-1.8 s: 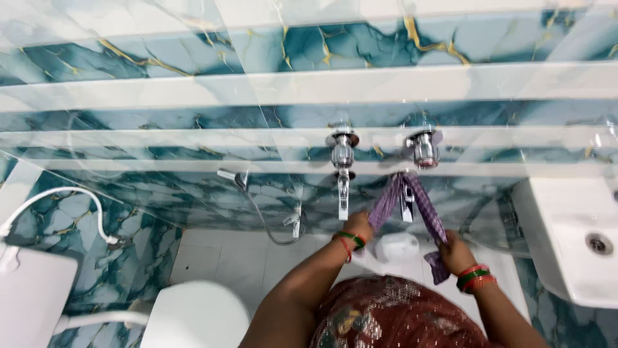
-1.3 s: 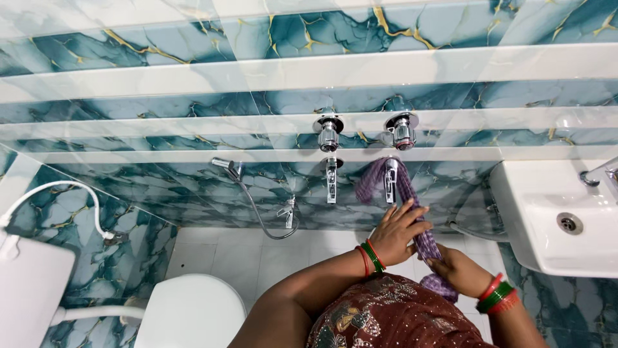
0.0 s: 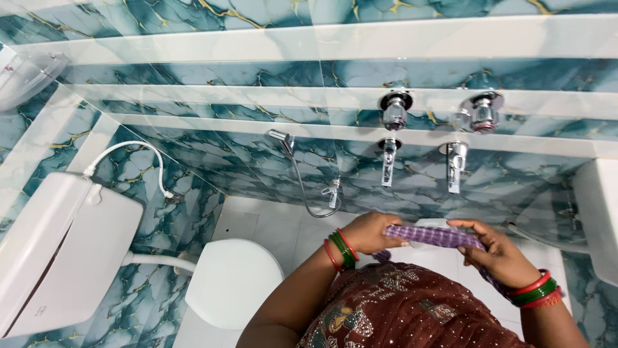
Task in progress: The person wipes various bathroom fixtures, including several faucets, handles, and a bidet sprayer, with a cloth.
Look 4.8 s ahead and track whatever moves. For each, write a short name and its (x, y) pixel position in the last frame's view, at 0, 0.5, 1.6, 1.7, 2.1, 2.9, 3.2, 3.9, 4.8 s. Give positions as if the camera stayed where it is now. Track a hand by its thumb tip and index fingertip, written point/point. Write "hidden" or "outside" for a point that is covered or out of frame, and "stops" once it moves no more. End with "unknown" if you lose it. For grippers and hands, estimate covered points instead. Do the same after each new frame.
purple checkered cloth: (432, 236) (392, 167) (402, 168) (402, 170) (381, 158) (398, 166) (404, 162) (401, 159) (377, 163)
left hand: (407, 247)/(400, 235) (362, 170)/(358, 171) (371, 174)/(362, 175) (372, 178)/(365, 176) (372, 181)/(366, 177) (360, 180)/(358, 179) (369, 184)/(363, 180) (355, 190)/(351, 187) (352, 211)/(348, 206)
right hand: (461, 252)/(450, 224) (426, 171)/(422, 165) (410, 185)/(418, 188) (409, 192)/(418, 192) (417, 185)/(423, 185) (410, 219)/(413, 212) (425, 215)/(428, 207) (409, 211)/(411, 203) (406, 209)/(408, 205)

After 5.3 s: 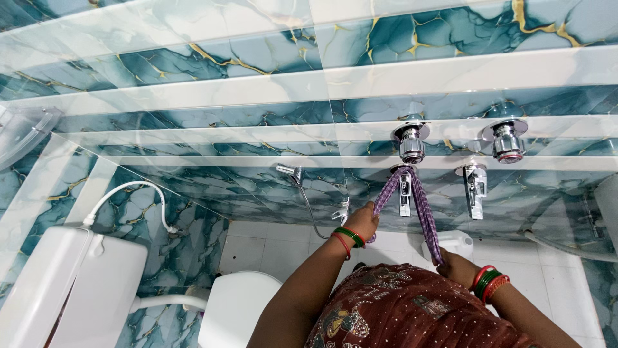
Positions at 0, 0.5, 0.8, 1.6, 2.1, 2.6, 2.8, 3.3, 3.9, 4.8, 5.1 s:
purple checkered cloth: (417, 189) (384, 190) (382, 187) (389, 187) (384, 188) (389, 189) (387, 191) (387, 190) (417, 195) (377, 190) (377, 200)
left hand: (377, 216)/(373, 210) (365, 247)/(360, 243) (354, 245)/(351, 242) (371, 242)/(368, 232) (354, 234)/(352, 233) (376, 231)/(370, 223) (370, 242)/(366, 235) (353, 242)/(351, 236) (377, 228)/(374, 219) (336, 253)/(335, 249) (342, 265)/(342, 258)
right hand: (435, 266)/(435, 263) (430, 225)/(429, 217) (417, 228)/(418, 220) (438, 240)/(435, 233) (424, 240)/(423, 225) (435, 259)/(430, 246) (436, 244)/(434, 237) (422, 241)/(422, 226) (441, 261)/(437, 248) (404, 202)/(412, 179) (401, 191)/(402, 175)

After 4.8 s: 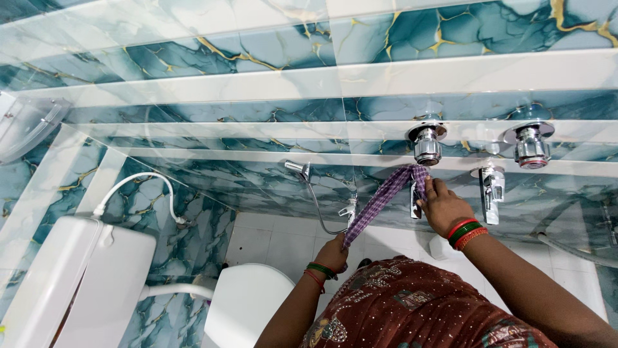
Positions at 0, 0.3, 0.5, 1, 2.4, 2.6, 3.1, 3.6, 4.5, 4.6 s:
purple checkered cloth: (391, 187) (391, 196) (390, 195) (426, 184) (355, 254) (330, 223) (297, 181) (304, 185) (306, 177) (309, 177)
chrome bidet sprayer with hose: (296, 168) (296, 168) (296, 168) (296, 168) (296, 168) (296, 168) hidden hidden (302, 157) (307, 153)
left hand: (346, 248)/(345, 243) (352, 260)/(352, 253) (357, 257)/(355, 249) (395, 176)/(392, 163) (313, 256)/(310, 249) (288, 233)/(286, 225) (289, 184)/(287, 168) (298, 176)/(297, 173) (301, 189)/(301, 167) (305, 189)/(305, 170)
right hand: (419, 200)/(429, 176) (417, 188)/(419, 171) (421, 192)/(429, 185) (451, 204)/(452, 195) (396, 243)/(395, 240) (369, 220)/(369, 212) (306, 192)/(306, 170) (302, 188)/(313, 178) (300, 162)/(305, 156) (301, 160)/(308, 152)

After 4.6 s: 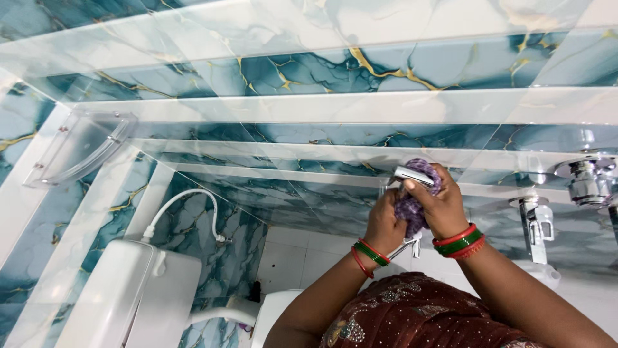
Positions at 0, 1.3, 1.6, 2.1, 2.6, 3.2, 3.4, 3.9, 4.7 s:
purple checkered cloth: (411, 203) (500, 267) (453, 325) (431, 336) (442, 314) (419, 345) (421, 343) (436, 273) (430, 298)
chrome bidet sprayer with hose: (413, 177) (507, 211) (421, 290) (216, 347) outside (392, 331) (387, 321) (291, 331) (334, 328)
left hand: (403, 215)/(403, 194) (483, 294)/(445, 249) (452, 307)/(438, 285) (221, 338)/(220, 318) outside (404, 328)/(404, 327) (398, 320)/(399, 316) (300, 325)/(305, 321) (343, 321)/(350, 326)
right hand: (407, 185)/(411, 175) (489, 255)/(491, 232) (435, 324)/(424, 303) outside/(418, 333) (447, 334)/(442, 317) outside/(417, 337) outside/(418, 333) (446, 283)/(439, 280) (448, 318)/(449, 310)

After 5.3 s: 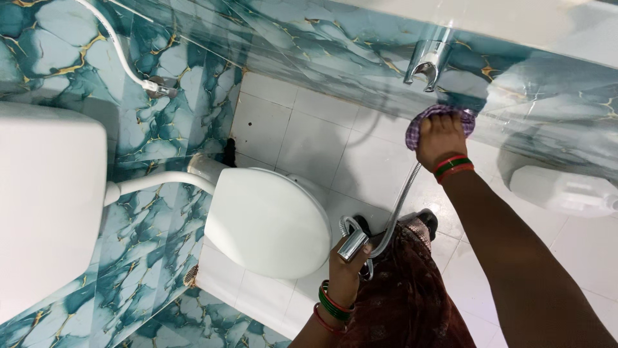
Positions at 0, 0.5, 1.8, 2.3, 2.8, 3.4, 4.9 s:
purple checkered cloth: (436, 118) (450, 125) (442, 162) (469, 169) (408, 79) (461, 176) outside
chrome bidet sprayer with hose: (352, 246) (344, 242) (349, 248) (370, 234) (387, 219) (378, 69) hidden
left hand: (369, 243)/(367, 246) (361, 240)/(360, 240) (366, 249)/(361, 247) (397, 240)/(383, 221) (412, 236)/(401, 215) (389, 89)/(386, 54) (475, 214)/(497, 196)
right hand: (425, 136)/(428, 124) (410, 133)/(411, 132) (453, 189)/(458, 176) (496, 110)/(488, 93) (423, 45)/(428, 48) (483, 192)/(493, 200) outside

